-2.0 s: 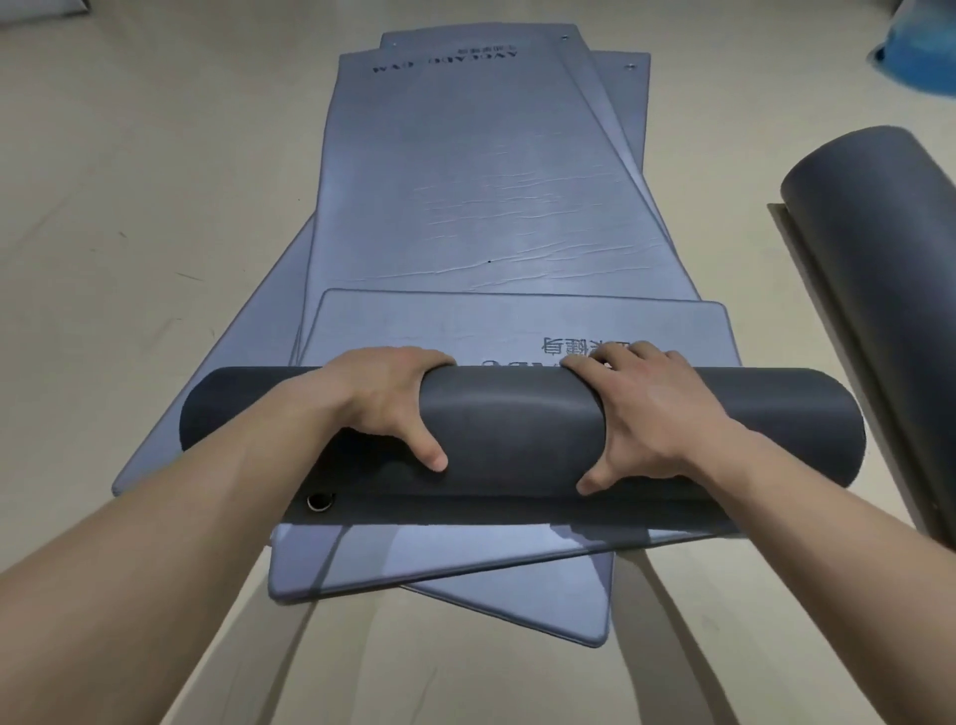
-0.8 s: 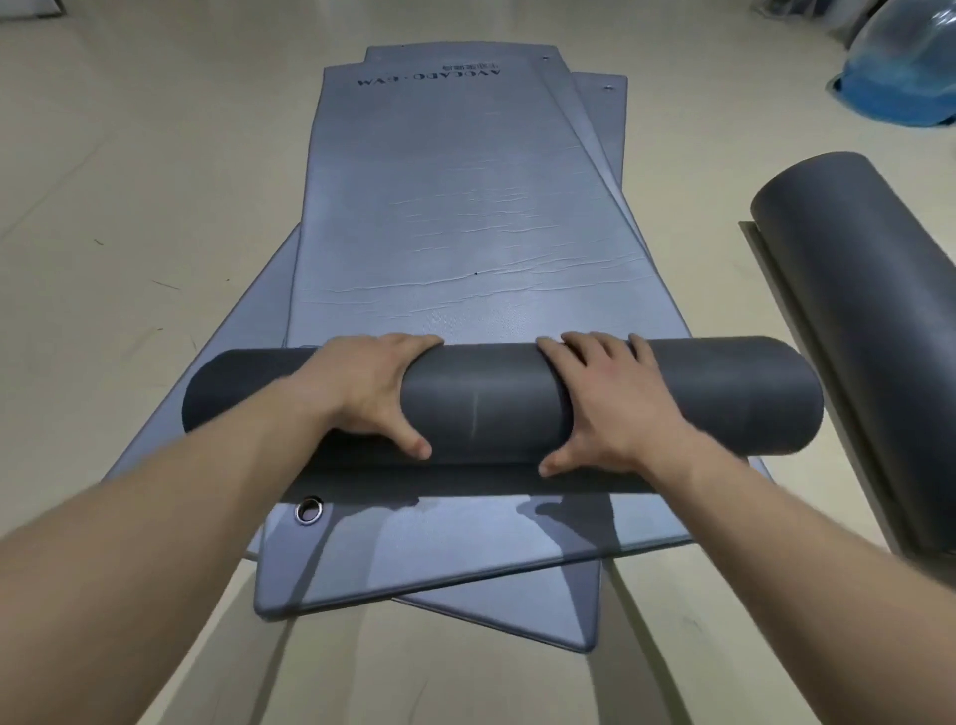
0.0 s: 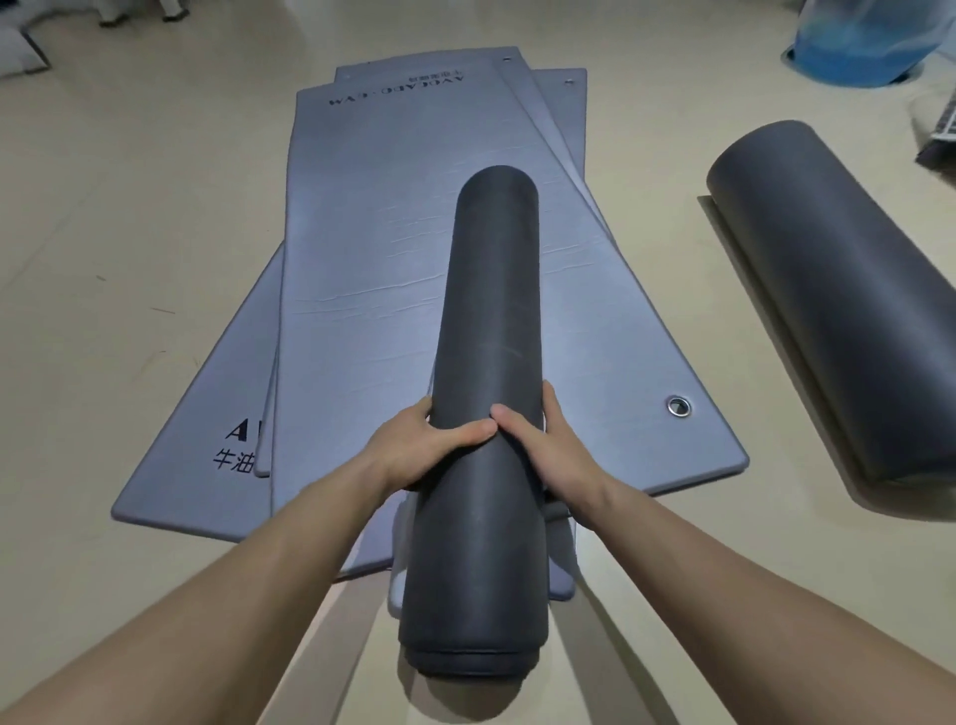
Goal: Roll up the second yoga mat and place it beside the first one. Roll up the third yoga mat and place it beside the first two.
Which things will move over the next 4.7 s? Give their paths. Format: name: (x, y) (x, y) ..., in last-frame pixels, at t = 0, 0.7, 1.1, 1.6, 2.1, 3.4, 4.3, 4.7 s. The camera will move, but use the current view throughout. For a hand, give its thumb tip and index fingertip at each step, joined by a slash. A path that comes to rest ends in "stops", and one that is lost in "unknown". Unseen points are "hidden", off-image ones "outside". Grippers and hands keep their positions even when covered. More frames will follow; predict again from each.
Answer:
grey yoga mat with dark underside: (485, 392) (660, 326) (712, 289) (725, 277) (756, 274) stops
grey yoga mat with dark underside: (411, 269) (411, 269) (411, 269) (411, 269) (448, 274) (419, 282) (429, 302) (429, 293)
left hand: (504, 427)/(470, 405) (707, 369)/(645, 331) (782, 340)/(709, 303) (784, 341)/(738, 305) (450, 566)/(458, 499) (351, 504)/(324, 412) (348, 490)/(343, 473) (346, 414)/(333, 421)
right hand: (490, 406)/(513, 377) (725, 424)/(760, 364) (780, 356)/(836, 309) (799, 337)/(849, 296) (602, 525)/(587, 494) (494, 473)/(512, 379) (503, 472)/(523, 452) (488, 391)/(501, 382)

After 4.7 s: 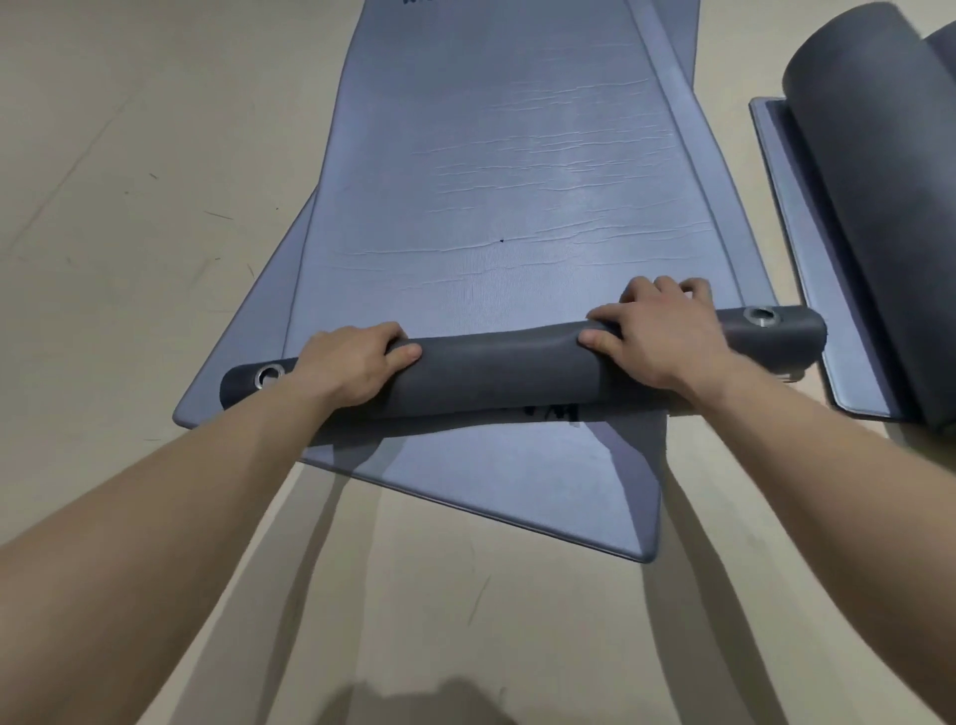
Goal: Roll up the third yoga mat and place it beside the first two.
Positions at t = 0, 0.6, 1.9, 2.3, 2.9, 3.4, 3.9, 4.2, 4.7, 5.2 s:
grey yoga mat with dark underside: (500, 217) (500, 208) (510, 235) (507, 226) (511, 237) (515, 242) (513, 253) (513, 252) (510, 255) (515, 245)
left hand: (417, 339)/(399, 346) (462, 431)/(437, 330) (454, 442)/(458, 381) (453, 423)/(457, 328) (453, 430)/(462, 343) (461, 430)/(460, 336) (472, 447)/(474, 369) (476, 438)/(475, 334) (477, 446)/(478, 332) (458, 409)/(460, 302)
right hand: (581, 328)/(591, 321) (548, 384)/(564, 324) (604, 450)/(584, 355) (592, 418)/(567, 316) (604, 420)/(571, 336) (593, 425)/(564, 317) (597, 449)/(573, 341) (584, 426)/(559, 322) (588, 426)/(569, 342) (589, 397)/(569, 296)

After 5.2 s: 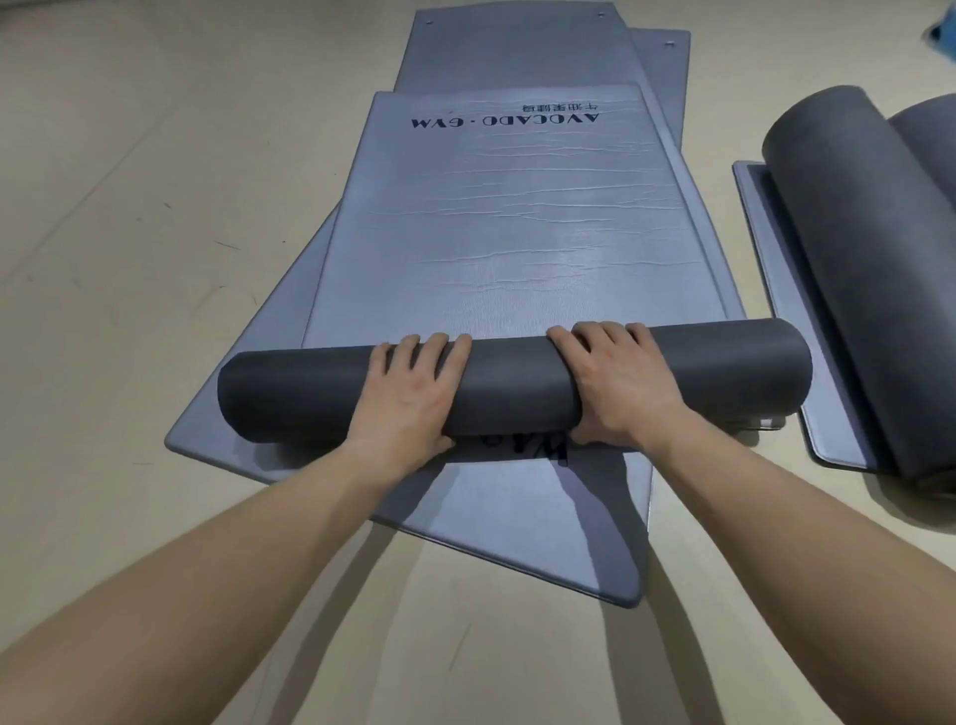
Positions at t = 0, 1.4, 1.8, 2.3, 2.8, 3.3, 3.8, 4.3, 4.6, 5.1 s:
grey yoga mat with dark underside: (511, 284) (518, 319) (518, 302) (536, 329) (538, 320) (539, 363) (537, 331) (544, 368) (548, 357) (546, 339)
left hand: (449, 444)/(456, 340) (475, 479)/(483, 371) (467, 448)/(489, 336) (473, 470)/(491, 365) (473, 450)/(490, 344) (502, 504)/(514, 373) (507, 456)/(507, 323) (490, 467)/(515, 373) (514, 470)/(504, 329) (486, 436)/(494, 317)
right hand: (577, 437)/(560, 339) (564, 494)/(557, 385) (596, 473)/(583, 351) (594, 503)/(589, 360) (583, 471)/(582, 345) (581, 505)/(570, 383) (605, 442)/(580, 313) (592, 484)/(594, 350) (590, 456)/(587, 329) (610, 432)/(604, 319)

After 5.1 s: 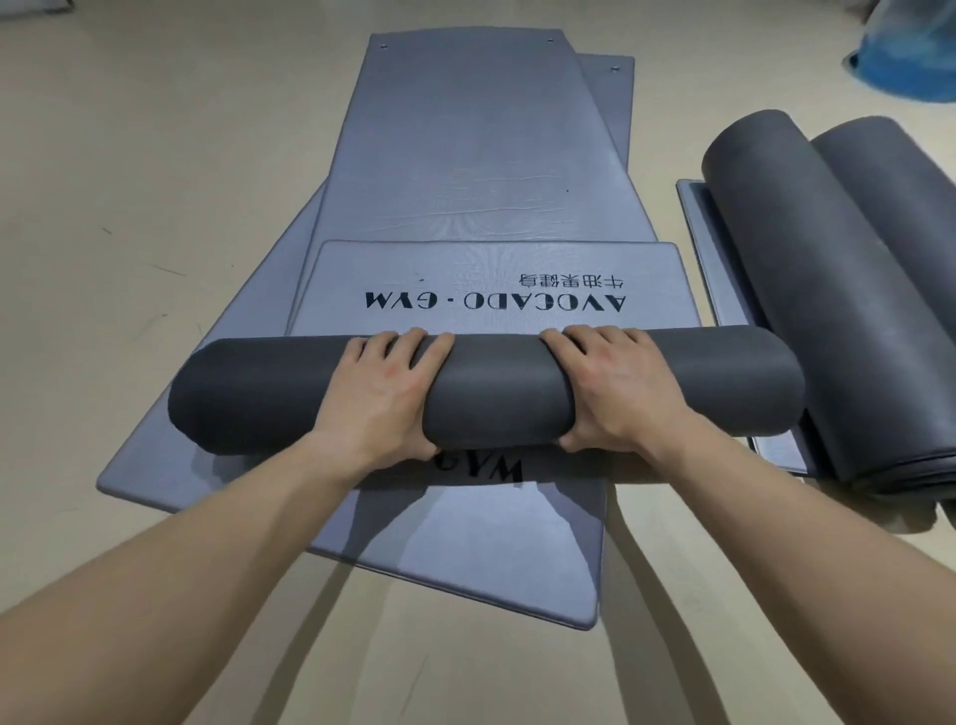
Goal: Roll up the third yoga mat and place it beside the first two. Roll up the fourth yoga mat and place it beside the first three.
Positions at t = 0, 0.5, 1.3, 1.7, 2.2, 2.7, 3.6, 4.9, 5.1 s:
grey yoga mat with dark underside: (493, 362) (498, 376) (496, 370) (500, 405) (492, 372) (534, 376) (701, 289) (741, 292) (741, 292)
grey yoga mat with dark underside: (478, 157) (478, 157) (478, 157) (478, 157) (478, 157) (478, 157) (478, 157) (480, 204) (464, 208)
left hand: (437, 463)/(440, 341) (450, 478)/(443, 340) (455, 417)/(437, 311) (421, 472)/(435, 352) (432, 421)/(442, 304) (527, 430)/(479, 355) (778, 290)/(677, 262) (409, 452)/(427, 429) (400, 405)/(417, 398)
right hand: (559, 453)/(550, 340) (549, 455)/(538, 327) (560, 448)/(545, 315) (559, 466)/(536, 337) (544, 409)/(549, 293) (563, 332)/(646, 329) (763, 261)/(779, 248) (577, 436)/(576, 391) (565, 455)/(548, 405)

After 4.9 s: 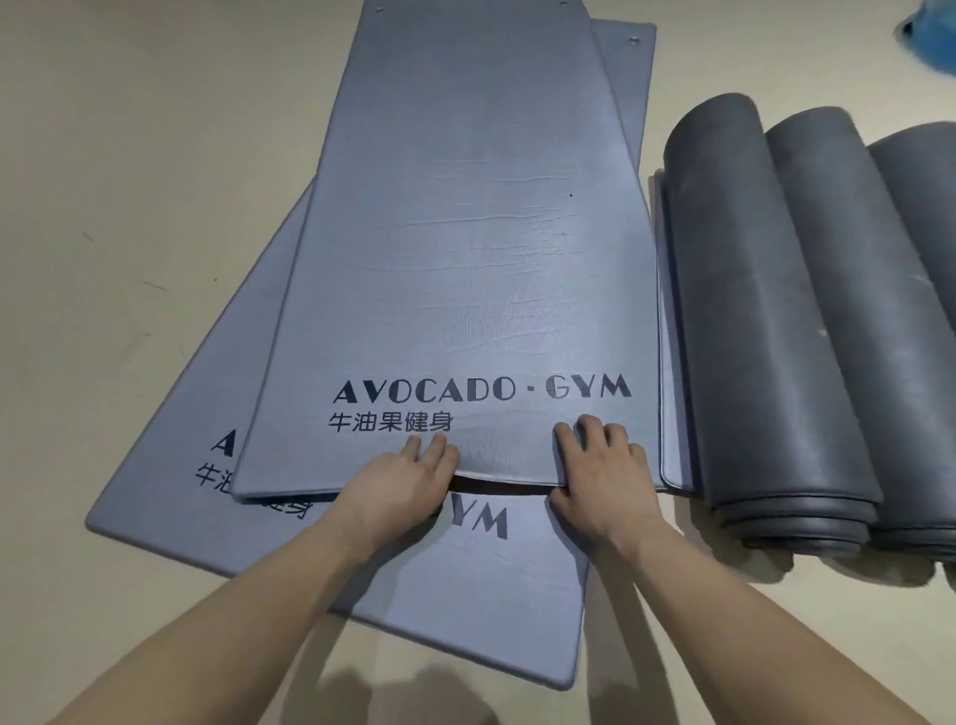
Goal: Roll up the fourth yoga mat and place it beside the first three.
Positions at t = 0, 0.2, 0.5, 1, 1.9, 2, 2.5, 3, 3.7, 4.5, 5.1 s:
grey yoga mat with dark underside: (471, 224) (455, 230) (428, 237) (430, 252) (440, 252) (439, 258) (435, 277) (441, 268) (444, 263) (443, 280) (440, 286)
left hand: (391, 497)/(410, 470) (379, 456)/(398, 445) (266, 465)/(319, 433) (301, 414)/(316, 406) (310, 448)/(309, 355) (313, 457)/(315, 371) (307, 494)/(298, 457) (334, 435)/(307, 431) (347, 450)/(360, 375) (361, 461)/(369, 383) (360, 471)/(373, 387)
right hand: (562, 485)/(565, 435) (549, 504)/(535, 450) (495, 526)/(478, 484) (503, 424)/(513, 402) (438, 456)/(480, 380) (433, 481)/(480, 392) (446, 496)/(498, 483) (441, 510)/(480, 407) (451, 477)/(471, 375) (464, 461)/(461, 387) (481, 492)/(465, 388)

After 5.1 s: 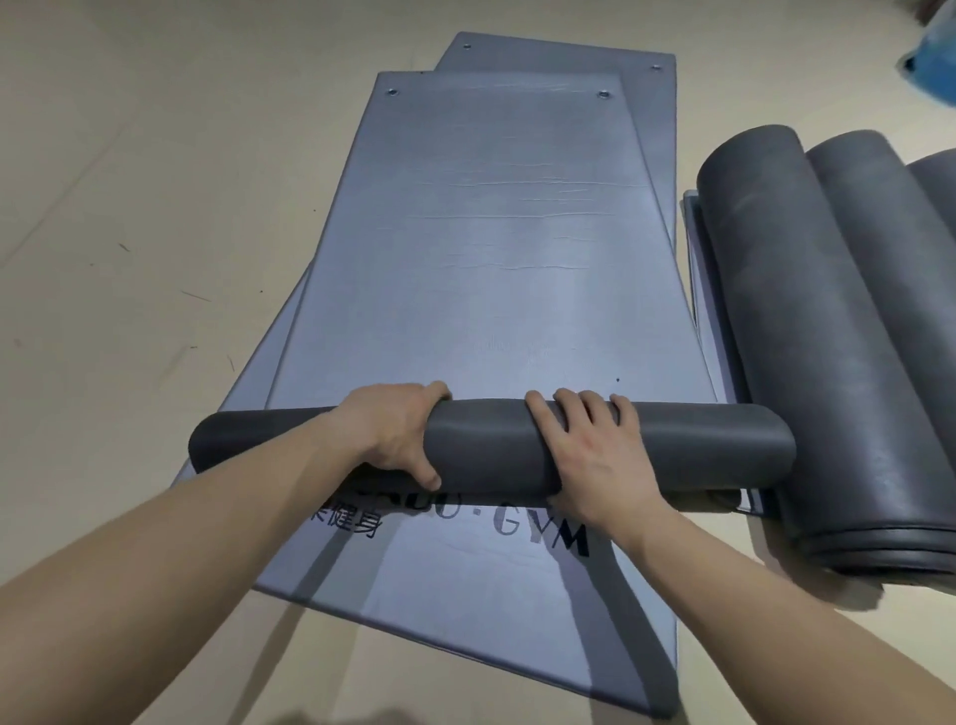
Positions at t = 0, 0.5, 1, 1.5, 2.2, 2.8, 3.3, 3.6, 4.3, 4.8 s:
grey yoga mat with dark underside: (493, 299) (495, 297) (497, 304) (501, 316) (502, 310) (499, 323) (510, 333) (511, 319) (505, 356) (500, 339)
left hand: (442, 486)/(444, 399) (438, 477)/(444, 375) (442, 471)/(449, 384) (443, 491)/(448, 413) (453, 467)/(461, 357) (436, 477)/(452, 390) (440, 475)/(454, 387) (450, 446)/(433, 334) (419, 498)/(445, 405) (432, 492)/(444, 365)
right hand: (561, 507)/(544, 400) (554, 481)/(547, 382) (556, 481)/(549, 397) (549, 494)/(540, 405) (557, 481)/(554, 371) (555, 504)/(552, 391) (548, 486)/(545, 385) (537, 457)/(538, 355) (561, 497)/(546, 378) (533, 457)/(523, 355)

